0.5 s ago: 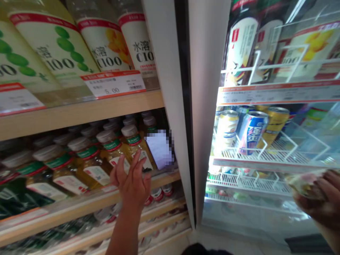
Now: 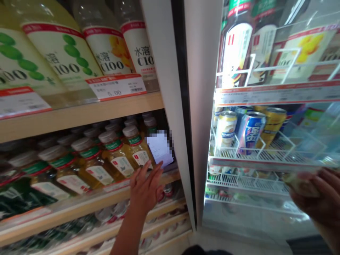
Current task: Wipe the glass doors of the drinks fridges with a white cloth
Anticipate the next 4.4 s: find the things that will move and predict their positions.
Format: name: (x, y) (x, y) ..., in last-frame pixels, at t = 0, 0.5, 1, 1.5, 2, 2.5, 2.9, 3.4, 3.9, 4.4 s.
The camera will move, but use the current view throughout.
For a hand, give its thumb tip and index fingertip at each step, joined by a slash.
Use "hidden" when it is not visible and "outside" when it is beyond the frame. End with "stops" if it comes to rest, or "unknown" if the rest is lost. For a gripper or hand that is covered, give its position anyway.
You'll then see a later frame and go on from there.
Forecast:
crumpled whitish cloth: (304, 184) (303, 181) (298, 180) outside outside outside outside outside outside outside
left hand: (161, 184)/(163, 170) (157, 170)/(158, 158) (148, 177)/(148, 163) (236, 193)/(244, 184) (274, 168)/(292, 153) (255, 164)/(273, 151) (253, 162)/(271, 149) (254, 163)/(278, 152) (262, 163)/(286, 151) (265, 163)/(294, 153)
right hand: (285, 183)/(307, 181) (287, 181)/(305, 182) (286, 180)/(301, 180) outside outside outside outside outside outside (336, 184)/outside

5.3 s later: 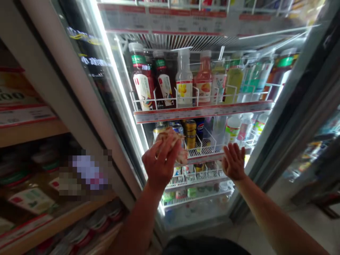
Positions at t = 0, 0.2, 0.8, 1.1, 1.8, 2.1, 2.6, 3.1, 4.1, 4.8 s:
crumpled whitish cloth: (171, 143) (179, 153) (152, 139) (166, 147) (174, 156) (158, 134) (172, 144) (193, 154) (207, 163) (223, 163)
left hand: (176, 155)/(183, 146) (181, 158)/(189, 151) (160, 148)/(161, 138) (169, 152)/(175, 145) (173, 156)/(181, 148) (161, 144)/(163, 133) (175, 149)/(181, 140) (188, 154)/(196, 145) (192, 169)/(200, 165) (185, 165)/(186, 157)
right hand: (223, 157)/(223, 148) (223, 157)/(222, 148) (223, 157)/(223, 147) (223, 157)/(223, 147) (223, 158)/(224, 147) (223, 158)/(222, 147) (223, 157)/(221, 147) (223, 158)/(221, 147) (216, 171)/(209, 163) (226, 166)/(221, 158)

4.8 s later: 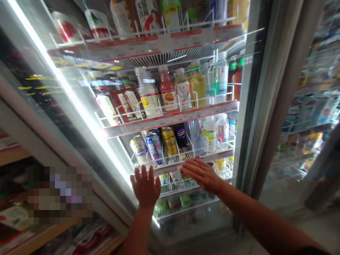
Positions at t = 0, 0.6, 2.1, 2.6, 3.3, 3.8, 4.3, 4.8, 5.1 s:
crumpled whitish cloth: (187, 171) (197, 145) (201, 142) (192, 153) (192, 157) (203, 144) (189, 156) (179, 165) (185, 153)
right hand: (193, 173)/(183, 167) (201, 154)/(196, 148) (200, 152)/(199, 143) (195, 160)/(190, 153) (196, 165)/(190, 158) (204, 153)/(202, 145) (192, 161)/(186, 155) (187, 167)/(178, 161) (189, 159)/(182, 153)

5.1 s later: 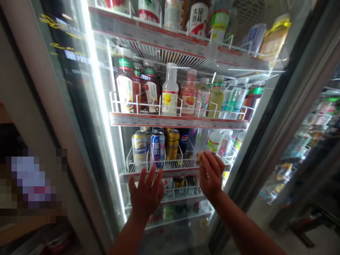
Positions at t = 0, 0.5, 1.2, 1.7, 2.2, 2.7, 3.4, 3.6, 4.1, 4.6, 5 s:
crumpled whitish cloth: (201, 159) (190, 171) (206, 153) (173, 180) (179, 182) (176, 158) (179, 160) (167, 141) (163, 141) (154, 150) (145, 154)
left hand: (162, 181)/(162, 172) (162, 180)/(163, 171) (162, 181)/(162, 172) (177, 196)/(185, 191) (169, 185)/(179, 177) (174, 166)/(185, 158) (178, 165)/(187, 158) (169, 153)/(178, 144) (168, 153)/(177, 143) (160, 161)/(166, 152) (150, 163)/(157, 154)
right hand: (202, 167)/(203, 159) (196, 174)/(193, 165) (207, 162)/(208, 154) (181, 192)/(174, 179) (206, 173)/(207, 163) stops

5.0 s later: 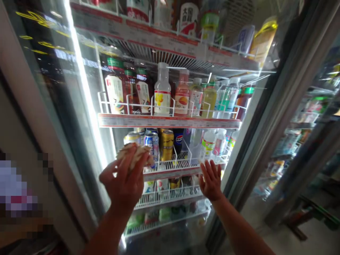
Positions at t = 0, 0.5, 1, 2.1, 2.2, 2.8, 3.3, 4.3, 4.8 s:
crumpled whitish cloth: (136, 156) (137, 146) (168, 159) (164, 143) (151, 135) (189, 167) (199, 146) (238, 145) (220, 147)
left hand: (141, 165)/(148, 156) (146, 158)/(150, 147) (165, 164)/(176, 156) (166, 156)/(176, 147) (157, 149)/(165, 137) (186, 172)/(198, 166) (194, 158)/(202, 146) (181, 159)/(168, 144) (178, 160)/(166, 144)
right hand: (201, 174)/(201, 165) (201, 175)/(202, 165) (201, 175)/(200, 165) (201, 176)/(201, 165) (201, 175)/(201, 165) (201, 175)/(199, 165) (202, 170)/(201, 154) (232, 159)/(237, 149) (220, 155)/(220, 145)

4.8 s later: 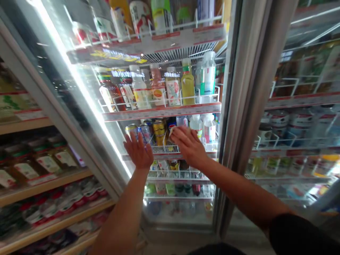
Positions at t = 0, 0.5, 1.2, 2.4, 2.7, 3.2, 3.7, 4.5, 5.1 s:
crumpled whitish cloth: (178, 134) (160, 127) (162, 72) (166, 136) (160, 105) (173, 105) (172, 148) (152, 128) (148, 158)
left hand: (149, 144)/(139, 132) (149, 144)/(139, 132) (149, 145)/(139, 133) (170, 146)/(177, 136) (166, 114)/(172, 106) (177, 118)/(182, 107) (172, 156)/(181, 154) (157, 140)/(162, 131) (147, 162)/(155, 161)
right hand: (182, 142)/(172, 132) (169, 131)/(154, 124) (167, 89)/(152, 71) (189, 112)/(187, 86) (192, 112)/(184, 92) (194, 112)/(185, 93) (196, 112)/(187, 95) (192, 120)/(191, 102) (193, 119)/(193, 101)

